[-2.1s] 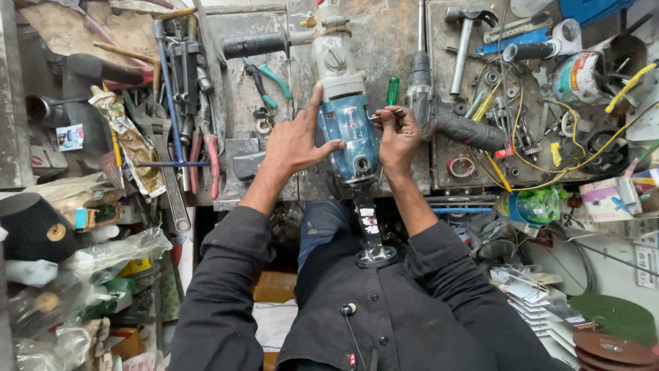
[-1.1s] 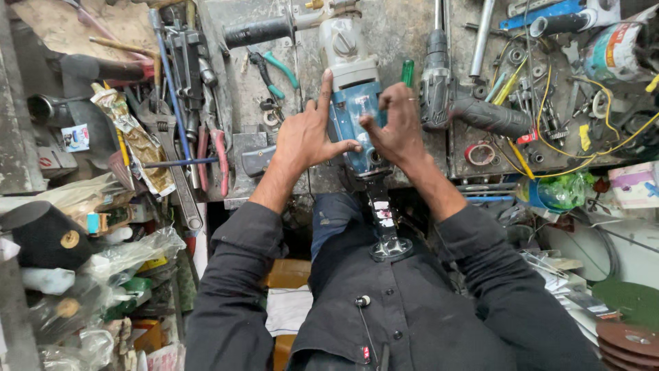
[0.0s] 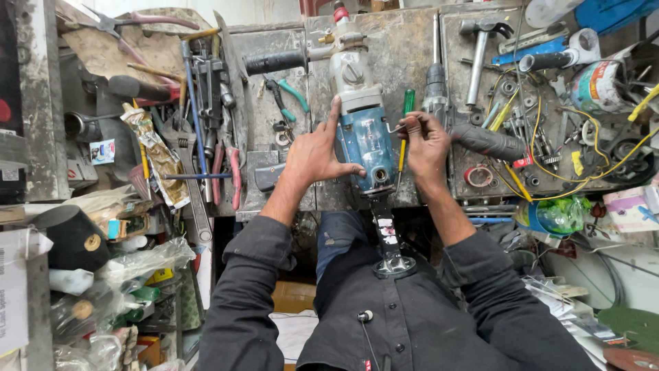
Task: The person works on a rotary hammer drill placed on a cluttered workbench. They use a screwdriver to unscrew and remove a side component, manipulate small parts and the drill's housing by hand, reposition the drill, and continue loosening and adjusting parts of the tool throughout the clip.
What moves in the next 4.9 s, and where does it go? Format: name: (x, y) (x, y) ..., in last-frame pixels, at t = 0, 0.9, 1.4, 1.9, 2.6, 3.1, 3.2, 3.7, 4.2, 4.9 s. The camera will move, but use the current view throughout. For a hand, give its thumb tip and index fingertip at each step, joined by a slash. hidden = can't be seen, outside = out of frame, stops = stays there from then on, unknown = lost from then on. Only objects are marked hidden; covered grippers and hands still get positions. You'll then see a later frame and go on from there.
small metal hex key: (399, 128) (399, 129) (400, 127) (362, 130) (367, 130) (362, 134) (361, 134) (359, 136) (354, 140) (352, 136)
left hand: (365, 177)/(330, 95) (366, 179)/(331, 96) (366, 177)/(330, 95) (363, 176)/(329, 95) (361, 169)/(324, 99) (351, 143)/(326, 97) (351, 144)/(326, 97) (350, 142)/(326, 100) (350, 142)/(323, 105) (353, 151)/(322, 107)
right hand: (406, 120)/(404, 118) (411, 122)/(408, 124) (411, 120)/(407, 117) (362, 135)/(361, 125) (367, 129)/(369, 124) (363, 132)/(367, 129) (362, 133)/(366, 129) (357, 135)/(360, 132) (353, 139)/(359, 135) (349, 137)/(358, 134)

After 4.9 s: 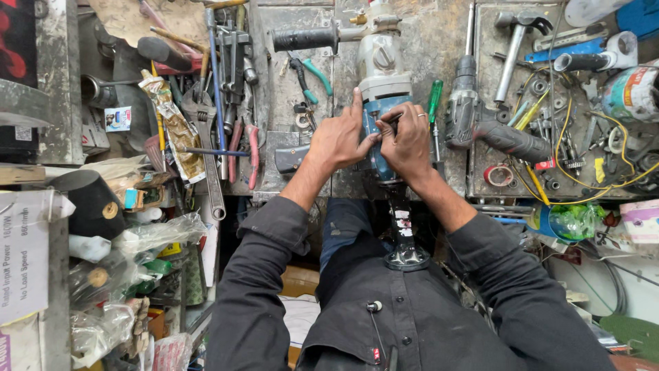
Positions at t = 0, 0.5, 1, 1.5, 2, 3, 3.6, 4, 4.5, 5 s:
small metal hex key: (381, 121) (379, 119) (370, 121) (361, 122) (352, 137) (389, 122) (389, 123) (385, 124) (415, 147) (442, 168)
left hand: (378, 136)/(351, 88) (377, 146)/(350, 88) (371, 150)/(362, 101) (345, 165)/(327, 138) (339, 168)/(327, 142) (342, 167)/(326, 142) (344, 168)/(326, 141) (340, 165)/(327, 141) (337, 163)/(327, 139) (327, 163)/(329, 134)
right hand: (378, 122)/(388, 118) (377, 122)/(386, 118) (362, 131)/(359, 98) (358, 132)/(367, 115) (362, 142)/(362, 131) (388, 122)/(396, 120) (388, 122)/(394, 123) (385, 123)/(389, 122) (357, 133)/(341, 115) (440, 172)/(437, 169)

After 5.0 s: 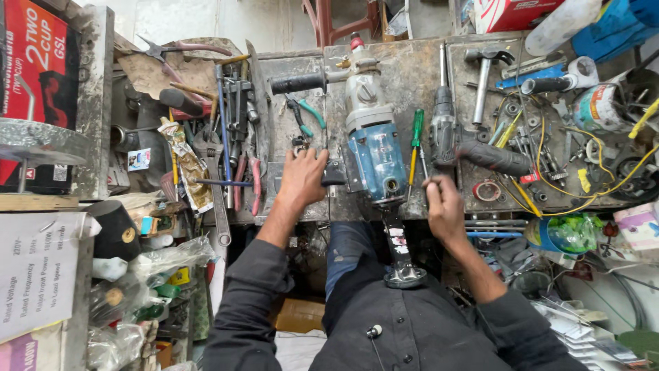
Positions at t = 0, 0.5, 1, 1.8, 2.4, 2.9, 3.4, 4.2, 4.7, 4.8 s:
blue and grey power drill: (371, 132) (399, 130) (392, 126) (367, 117) (372, 127) (383, 132) (379, 130) (373, 126) stops
small metal hex key: (427, 182) hidden hidden hidden hidden hidden (469, 159) (404, 135) stops
left hand: (322, 185)/(322, 159) (371, 171)/(393, 142) (344, 88)/(344, 97) (398, 23)/(387, 14) (417, 39)/(410, 36) (420, 49)/(419, 35) unknown
right hand: (425, 186)/(423, 184) (417, 209)/(431, 200) (362, 165)/(374, 137) (393, 157)/(407, 138) (446, 137)/(450, 132) (461, 138)/(461, 163) (465, 160)/(458, 159) (407, 130)/(410, 128) (404, 134)/(407, 131) (403, 135)/(405, 134)

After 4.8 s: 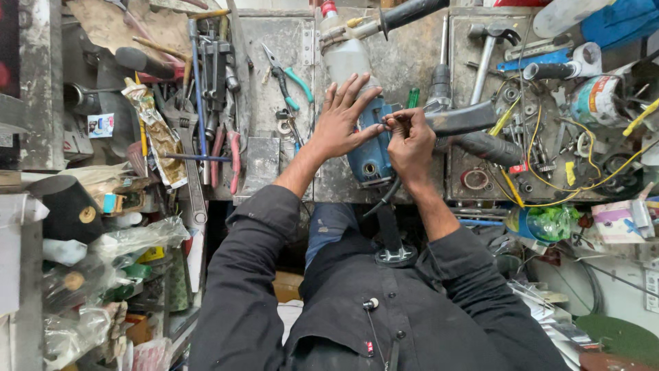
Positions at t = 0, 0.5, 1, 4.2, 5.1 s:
left hand: (381, 129)/(378, 88) (380, 126)/(378, 88) (383, 126)/(347, 77) (360, 135)/(359, 135) (359, 131)/(362, 127)
right hand: (392, 118)/(395, 116) (381, 122)/(382, 117) (356, 57)/(337, 53) (569, 86)/(577, 73) unknown

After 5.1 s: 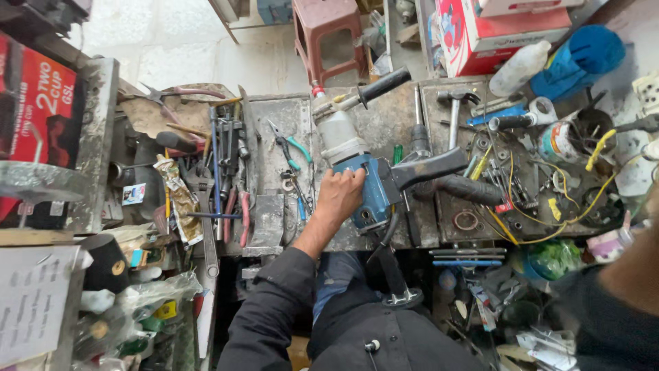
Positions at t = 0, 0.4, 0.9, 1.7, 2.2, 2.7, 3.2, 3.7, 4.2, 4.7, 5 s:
small metal hex key: hidden hidden (381, 169) (379, 169) (380, 170) (381, 167) (385, 167) (383, 166) (378, 167) (362, 173) (353, 176)
left hand: (354, 183)/(355, 180) (364, 179)/(359, 178) (352, 181)/(343, 144) (350, 181)/(343, 142) (350, 182)/(343, 143) (351, 182)/(343, 143) (350, 182)/(343, 143) (350, 182)/(343, 143) (348, 182)/(345, 146) (340, 189)/(348, 146) (341, 191)/(349, 145)

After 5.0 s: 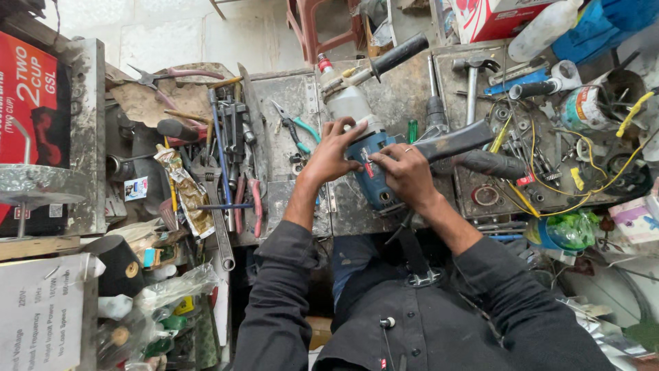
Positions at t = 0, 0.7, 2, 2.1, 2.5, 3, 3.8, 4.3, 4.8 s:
small metal hex key: (373, 157) (401, 145) (402, 144) (403, 145) (391, 150) (376, 157) (365, 166) (356, 165) (365, 153)
left hand: (359, 172)/(367, 123) (358, 172)/(366, 121) (358, 172)/(366, 121) (359, 171)/(367, 122) (356, 169)/(368, 123) (352, 170)/(365, 122) (343, 170)/(355, 122) (349, 175)/(352, 122) (367, 164)/(355, 158)
right hand: (385, 169)/(371, 157) (397, 146)/(405, 143) (396, 144)/(406, 141) (396, 144)/(406, 140) (372, 160)/(368, 152) (379, 162)/(374, 153) (359, 166)/(362, 162) (357, 167)/(355, 164) (363, 167)/(366, 156)

